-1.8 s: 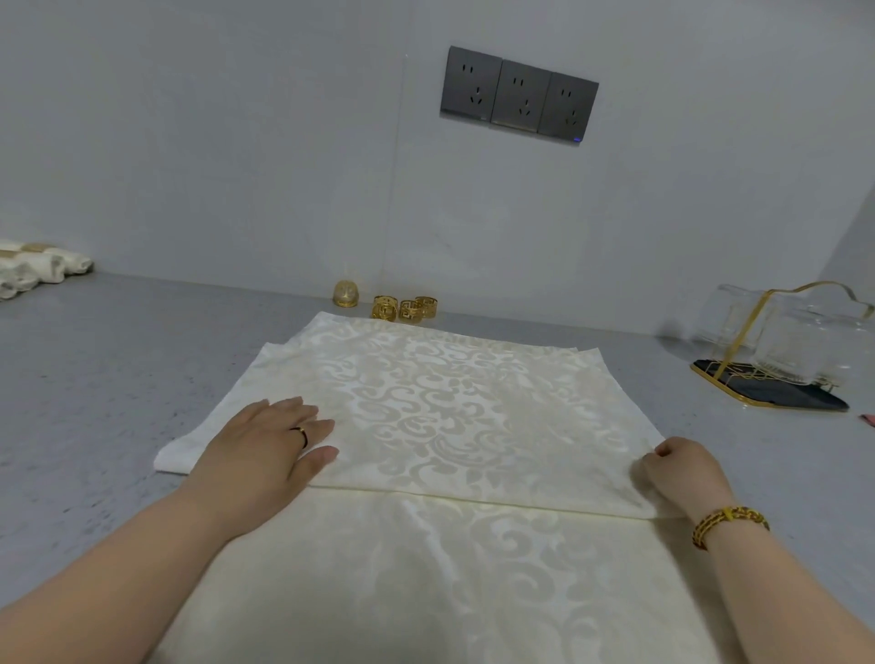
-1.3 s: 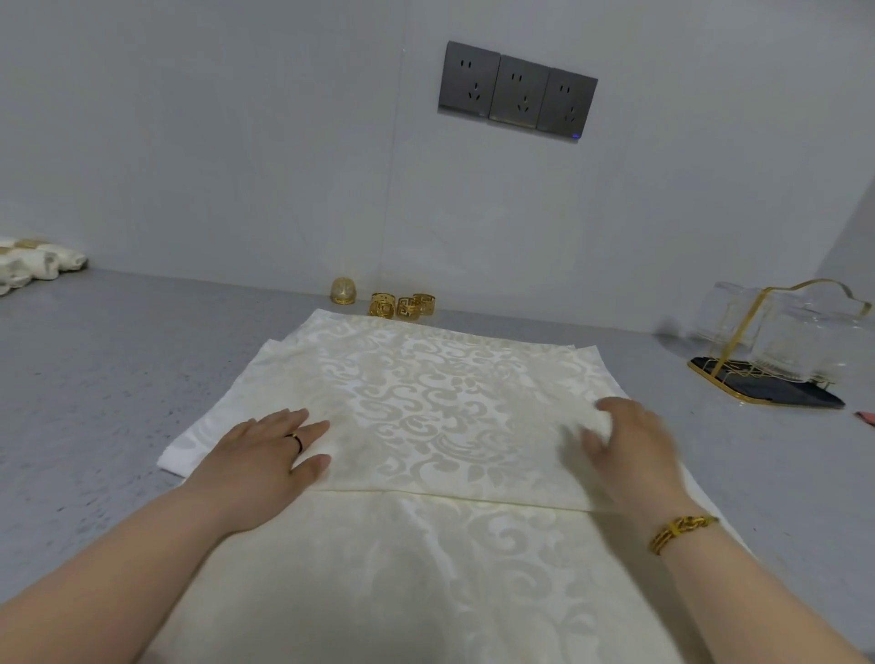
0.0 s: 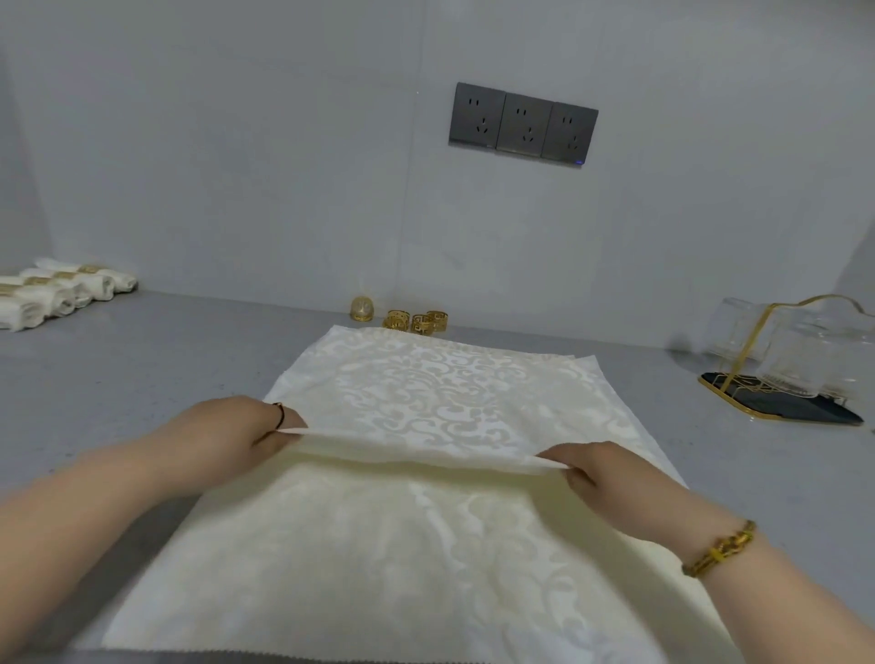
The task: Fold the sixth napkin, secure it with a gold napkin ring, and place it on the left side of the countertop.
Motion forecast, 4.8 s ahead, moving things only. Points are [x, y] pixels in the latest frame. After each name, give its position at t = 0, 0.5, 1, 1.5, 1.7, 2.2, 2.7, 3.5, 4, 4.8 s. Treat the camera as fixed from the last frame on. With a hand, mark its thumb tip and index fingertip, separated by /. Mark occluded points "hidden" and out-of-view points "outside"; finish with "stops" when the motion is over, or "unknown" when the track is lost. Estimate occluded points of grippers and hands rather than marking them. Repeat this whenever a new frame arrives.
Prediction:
cream damask napkin: [424, 449] [411, 507] [399, 470] [437, 473] [430, 476] [427, 475] [430, 476] [454, 463] [466, 441] [496, 430]
left hand: [301, 418]/[321, 422] [252, 458]/[233, 477] [266, 410]/[262, 424] [420, 431]/[420, 394] [410, 444]/[408, 411] [402, 438]/[407, 408] [416, 434]/[412, 416] [446, 400]/[419, 408] [473, 373]/[448, 386] [475, 399]/[462, 415]
right hand: [559, 458]/[521, 442] [571, 482]/[568, 486] [527, 430]/[522, 432] [525, 424]/[523, 425] [529, 426]/[525, 417] [457, 449]/[456, 418] [568, 444]/[565, 426] [572, 477]/[572, 510] [536, 414]/[535, 404] [524, 365]/[518, 382]

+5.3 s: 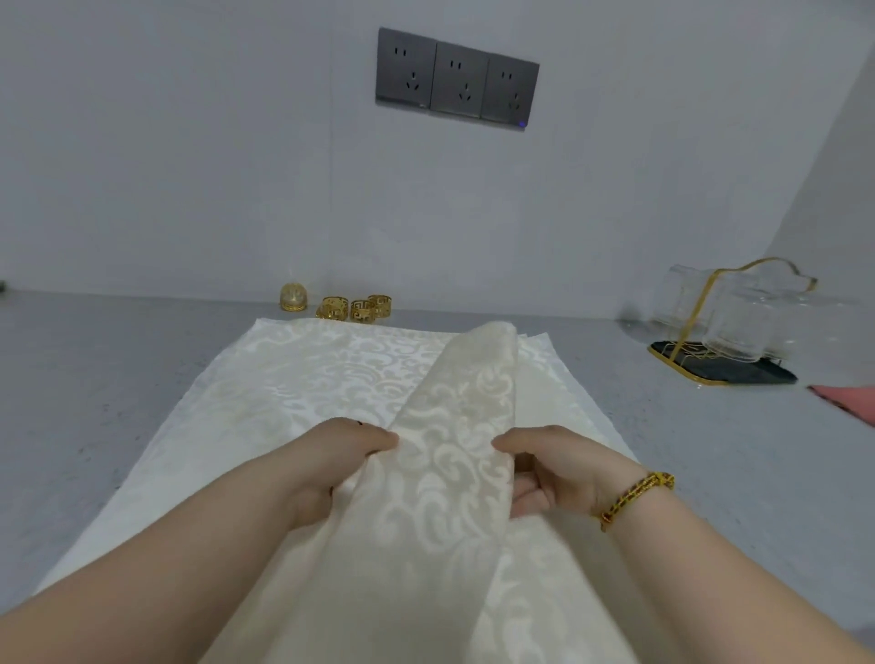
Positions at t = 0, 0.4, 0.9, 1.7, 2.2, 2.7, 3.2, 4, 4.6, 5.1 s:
cream damask napkin: [440, 486] [455, 488] [462, 439] [451, 447] [453, 451] [448, 469] [447, 489] [443, 496] [444, 525] [446, 515]
left hand: [403, 445]/[411, 461] [419, 451]/[410, 454] [429, 419]/[421, 404] [409, 422]/[402, 416] [401, 414]/[404, 414] [407, 432]/[405, 422] [383, 548]/[391, 531] outside/[421, 617] [385, 639]/outside [417, 595]/[395, 608]
right hand: [487, 449]/[478, 462] [502, 404]/[502, 406] [484, 355]/[486, 337] [426, 346]/[430, 358] [411, 355]/[417, 365] [453, 426]/[445, 407] outside/[420, 613] [398, 630]/[382, 621] outside/[469, 643] outside/[482, 660]

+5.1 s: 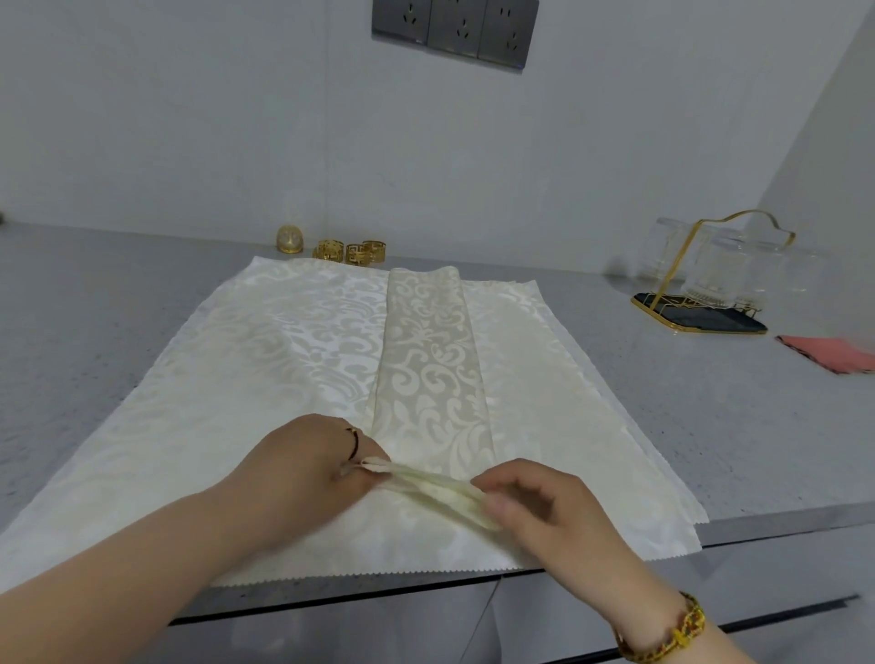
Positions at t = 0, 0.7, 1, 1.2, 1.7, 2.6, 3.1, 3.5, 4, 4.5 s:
cream damask napkin: [431, 397] [428, 394] [429, 395] [429, 390] [429, 373] [432, 378] [434, 385] [434, 383] [434, 372] [436, 369]
left hand: [404, 455]/[386, 478] [406, 447]/[375, 433] [397, 444]/[390, 488] [396, 455]/[391, 486] [393, 412]/[390, 403] [399, 408]/[414, 416] [398, 408]/[387, 398] [402, 426]/[423, 398] [398, 387]/[391, 375] [412, 388]/[428, 368]
right hand: [467, 505]/[456, 500] [467, 450]/[485, 457] [466, 475]/[462, 481] [467, 484]/[467, 473] [475, 422]/[479, 421] [486, 428]/[474, 419] [478, 436]/[481, 436] [477, 439]/[468, 432] [467, 394]/[486, 385] [473, 416]/[468, 393]

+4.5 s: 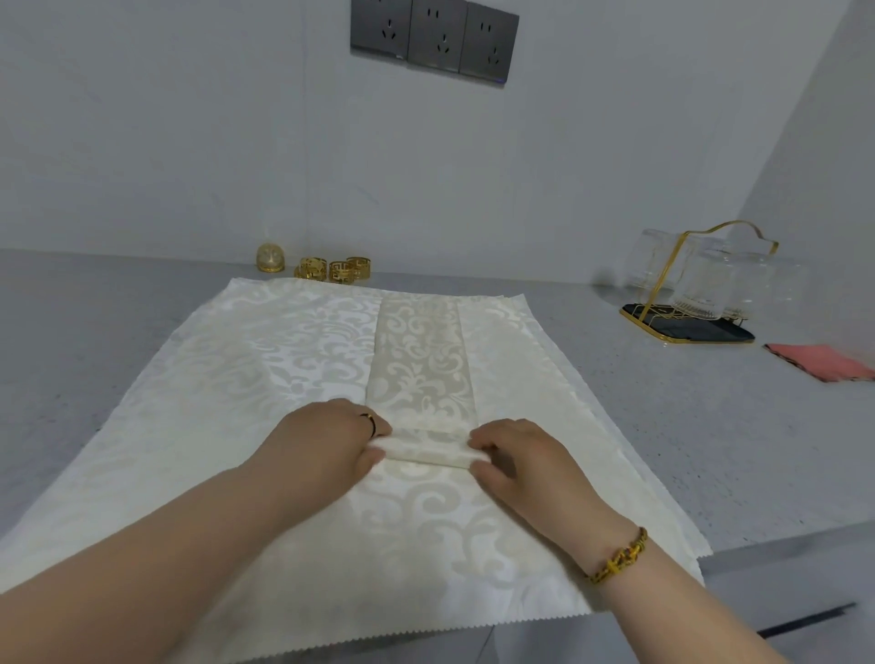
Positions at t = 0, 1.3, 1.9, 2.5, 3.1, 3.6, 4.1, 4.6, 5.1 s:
cream damask napkin: [424, 400] [415, 418] [416, 402] [411, 441] [410, 435] [411, 438] [409, 432] [410, 429] [404, 438]
left hand: [399, 423]/[415, 398] [384, 445]/[395, 442] [389, 414]/[382, 409] [367, 453]/[376, 462] [373, 425]/[366, 418] [378, 446]/[382, 453] [372, 421]/[376, 412] [381, 439]/[396, 412] [365, 412]/[358, 406]
right hand: [463, 450]/[458, 424] [473, 468]/[463, 444] [470, 415]/[467, 413] [465, 470]/[446, 456] [462, 438]/[459, 438] [459, 469]/[447, 437] [449, 429]/[458, 435] [466, 462]/[453, 428] [457, 417]/[457, 427]

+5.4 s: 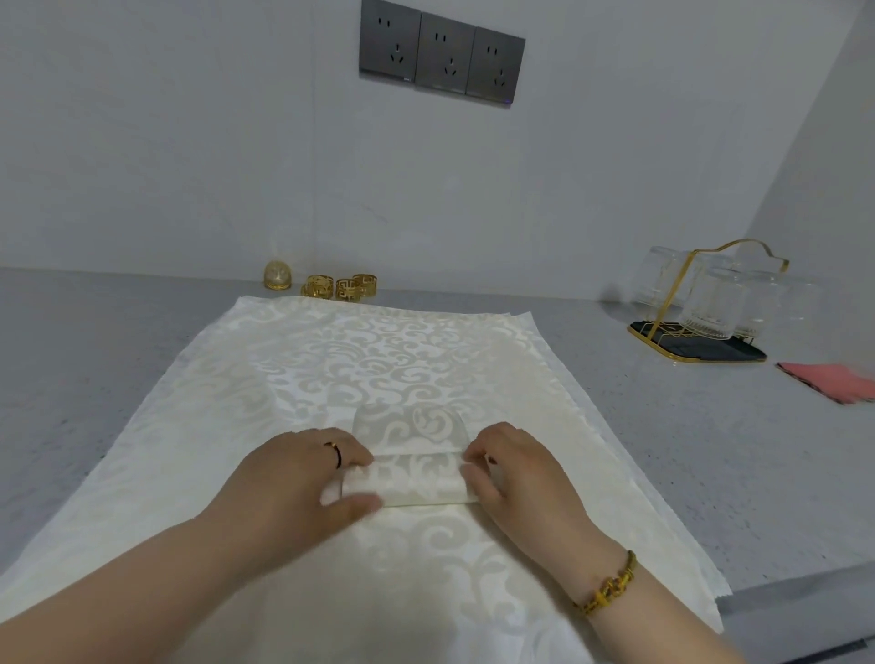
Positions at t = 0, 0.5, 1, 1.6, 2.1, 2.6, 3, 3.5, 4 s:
cream damask napkin: [410, 465] [414, 461] [409, 437] [411, 484] [426, 466] [428, 458] [429, 453] [436, 444] [400, 405]
left hand: [399, 476]/[394, 464] [363, 438]/[371, 423] [379, 410]/[381, 394] [382, 468]/[401, 424] [423, 476]/[445, 410] [419, 471]/[436, 444] [417, 465]/[431, 468] [453, 455]/[438, 443] [414, 396]/[411, 364]
right hand: [462, 464]/[459, 464] [469, 447]/[450, 427] [462, 406]/[456, 404] [455, 476]/[436, 441] [446, 427]/[454, 455] [465, 478]/[453, 464] [442, 441]/[428, 425] [442, 448]/[433, 429] [401, 410]/[403, 390]

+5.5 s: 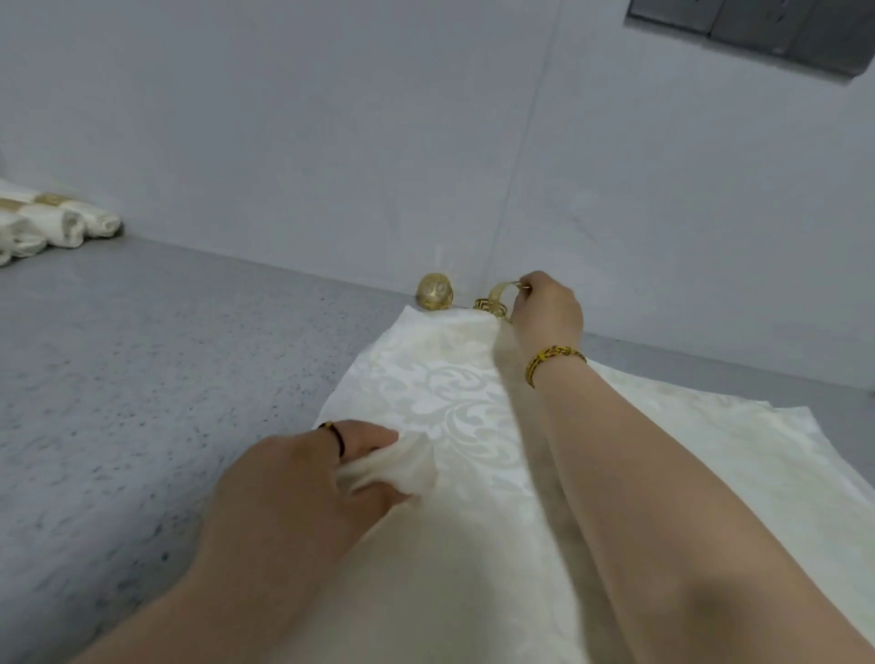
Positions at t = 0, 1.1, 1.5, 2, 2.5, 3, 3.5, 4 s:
cream damask napkin: [387, 467] [530, 551] [530, 568] [560, 624] [557, 597] [581, 610] [566, 596] [548, 619]
gold Greek-key napkin ring: [507, 297] [689, 544] [699, 635] [651, 646] [604, 628] [599, 646] [562, 639] outside
left hand: [420, 465]/[402, 446] [567, 549]/[569, 524] [566, 562]/[608, 553] [583, 621]/[631, 539] [636, 663]/[588, 482] outside/[594, 536] [598, 649]/[571, 492] [486, 624]/[471, 636]
right hand: [534, 293]/[522, 288] [656, 526]/[660, 466] [579, 608]/[655, 533] [601, 629]/[586, 553] [589, 580]/[593, 570] [608, 602]/[653, 622] [606, 628]/[598, 467] [621, 629]/[573, 547]

